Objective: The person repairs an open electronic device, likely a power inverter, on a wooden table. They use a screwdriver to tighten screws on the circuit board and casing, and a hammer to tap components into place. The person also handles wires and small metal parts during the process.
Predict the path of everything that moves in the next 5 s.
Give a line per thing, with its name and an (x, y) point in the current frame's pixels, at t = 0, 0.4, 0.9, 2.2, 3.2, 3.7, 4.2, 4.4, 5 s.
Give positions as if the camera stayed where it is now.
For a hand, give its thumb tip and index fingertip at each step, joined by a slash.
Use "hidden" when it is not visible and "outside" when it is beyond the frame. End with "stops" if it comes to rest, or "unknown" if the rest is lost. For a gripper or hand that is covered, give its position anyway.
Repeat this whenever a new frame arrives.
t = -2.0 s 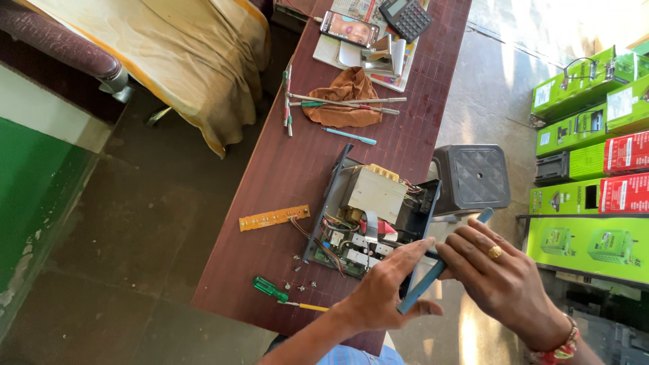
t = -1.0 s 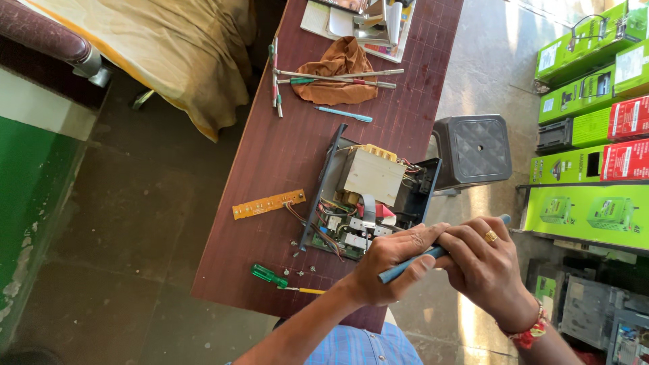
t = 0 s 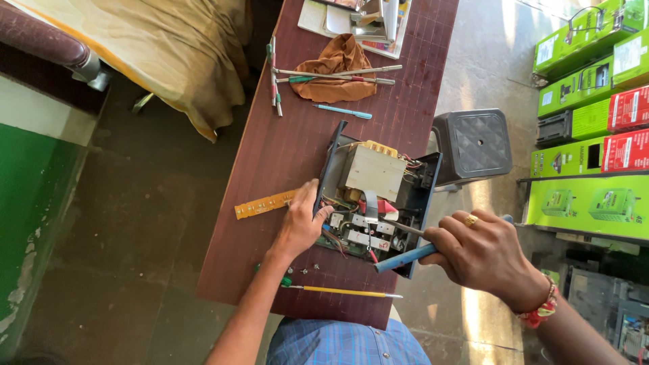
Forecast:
blue T-handle socket wrench: (426, 241) (424, 240) (419, 238) (416, 234) (476, 82) (433, 61) (418, 88) stops
screwdriver with green handle and yellow shaft: (327, 290) (327, 290) (327, 290) (327, 290) (327, 290) (327, 290) (327, 290) (327, 290) (337, 362)
left hand: (330, 206)/(315, 178) (320, 208)/(318, 178) (317, 212)/(316, 179) (317, 214)/(313, 178) (284, 254)/(277, 241) (280, 298)/(269, 292) (324, 282)/(329, 297) (325, 281)/(330, 291) (276, 272)/(282, 260)
right hand: (417, 257)/(432, 236) (410, 251)/(434, 237) (407, 241)/(430, 238) (407, 233)/(429, 236) (484, 103)/(476, 95) (422, 102)/(417, 93) (435, 157)/(432, 153) (405, 288)/(393, 281) (368, 302)/(365, 292)

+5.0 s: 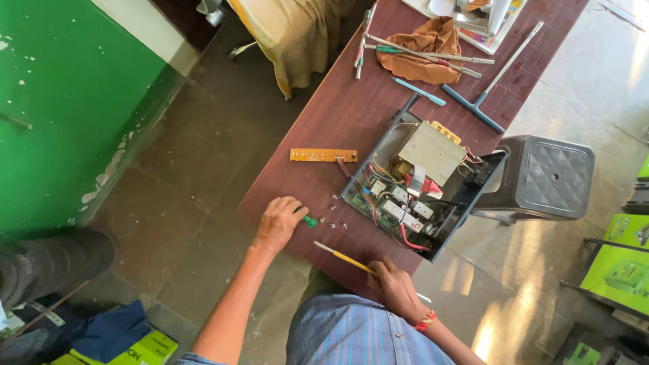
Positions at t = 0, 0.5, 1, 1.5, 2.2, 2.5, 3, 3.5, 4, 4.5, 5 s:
screwdriver with green handle and yellow shaft: (347, 260) (352, 255) (370, 271) (432, 315) (541, 321) (500, 293) (469, 276) (465, 273) (465, 272) (461, 270) (446, 267)
left hand: (297, 218)/(305, 210) (296, 228)/(306, 218) (316, 247)/(334, 238) (423, 301)/(424, 269) (480, 306)/(491, 281) (472, 289)/(479, 263) (467, 281)/(469, 255) (463, 278)/(466, 253) (470, 279)/(472, 254) (474, 277)/(477, 257) (468, 278)/(476, 269)
right hand: (369, 276)/(370, 267) (377, 274)/(376, 265) (391, 283)/(388, 274) (447, 326)/(456, 306) outside (591, 335)/(625, 325) (545, 307)/(583, 310) (540, 304)/(580, 296) (526, 296)/(569, 299) (579, 312)/(562, 301) (535, 300)/(530, 322)

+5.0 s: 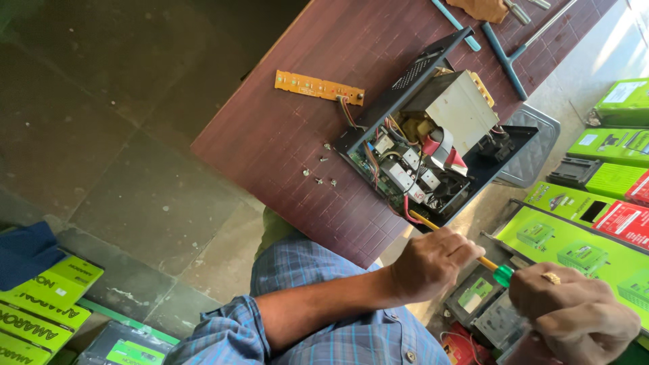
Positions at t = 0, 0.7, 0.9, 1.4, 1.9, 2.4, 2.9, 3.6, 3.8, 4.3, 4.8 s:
screwdriver with green handle and yellow shaft: (487, 263) (484, 266) (484, 269) (540, 267) (550, 219) (545, 214) (544, 217) (546, 215) (540, 213) (546, 220) (536, 215)
left hand: (465, 254)/(478, 248) (469, 259)/(478, 249) (468, 262)/(479, 251) (523, 265)/(546, 247) (506, 236)/(538, 202) (507, 236)/(534, 199) (508, 237)/(537, 199) (526, 226)/(537, 204) (522, 218)/(535, 203) (525, 228)/(536, 213) (512, 220)/(525, 206)
right hand: (581, 314)/(552, 326) (567, 318)/(559, 322) (543, 296)/(537, 308) outside/(617, 316) outside/(632, 267) outside/(618, 263) outside/(614, 266) outside/(599, 284) outside/(614, 246) (632, 259)/(600, 256) (645, 254)/(608, 234)

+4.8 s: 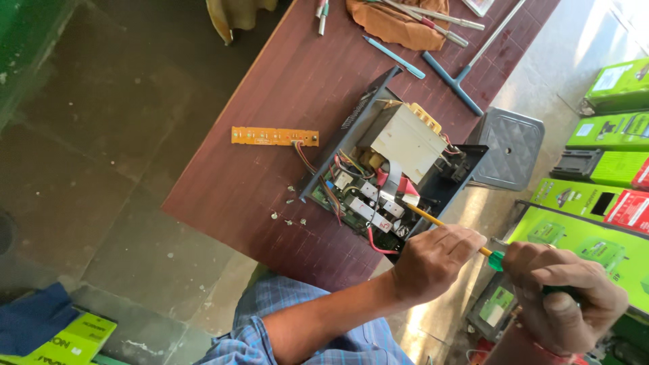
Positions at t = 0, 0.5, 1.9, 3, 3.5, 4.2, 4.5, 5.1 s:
screwdriver with green handle and yellow shaft: (483, 250) (489, 264) (352, 257) (332, 246) (325, 253) (372, 260) (451, 221) (439, 188)
left hand: (469, 250)/(480, 235) (477, 257)/(484, 246) (355, 246)/(352, 223) (348, 234)/(338, 216) (349, 233)/(343, 221) (370, 255)/(367, 235) (423, 220)/(424, 190) (417, 189)/(425, 159)
right hand: (577, 300)/(542, 277) (591, 324)/(561, 298) (411, 334)/(402, 324) (377, 299)/(380, 269) (343, 345)/(352, 326) (468, 288)/(468, 277) outside/(638, 304) (611, 239)/(534, 237)

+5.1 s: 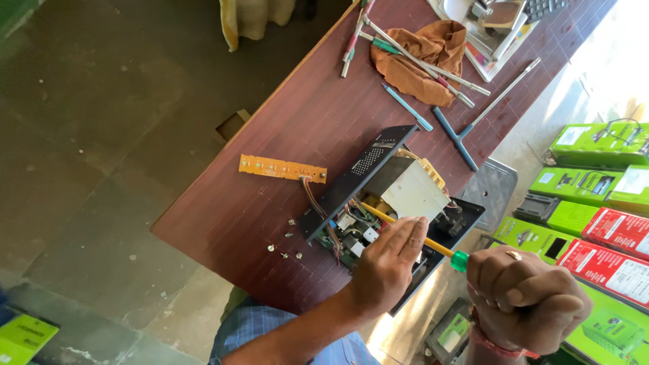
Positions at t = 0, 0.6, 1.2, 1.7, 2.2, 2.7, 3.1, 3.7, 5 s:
screwdriver with green handle and yellow shaft: (437, 246) (435, 237) (392, 222) (431, 222) (518, 338) (231, 237) (227, 242) (231, 245) (251, 276)
left hand: (413, 243)/(424, 217) (412, 243)/(422, 218) (400, 229)/(405, 217) (385, 227)/(398, 210) (434, 262)/(461, 254) (229, 224)/(225, 214) (230, 223)/(223, 217) (237, 222)/(221, 217) (358, 274)/(356, 267)
right hand: (581, 313)/(519, 302) (572, 310)/(515, 308) (485, 306)/(448, 306) (446, 266)/(427, 265) outside/(610, 351) (390, 339)/(392, 332) (333, 337)/(335, 331) (328, 320)/(331, 315) (366, 294)/(372, 292)

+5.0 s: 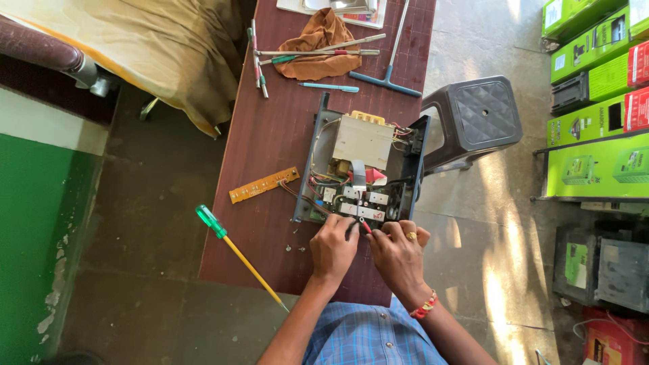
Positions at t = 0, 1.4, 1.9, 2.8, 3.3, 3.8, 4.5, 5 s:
left hand: (357, 225)/(352, 221) (313, 262)/(310, 256) (296, 256)/(290, 244) (325, 255)/(323, 249) (379, 252)/(384, 248) (375, 224)/(361, 218) (355, 198)/(352, 202) (348, 186)/(345, 192)
right hand: (369, 236)/(373, 231) (376, 239)/(381, 232) (351, 258)/(350, 251) (352, 271)/(349, 257) (382, 255)/(379, 245) (396, 241)/(396, 233) stops

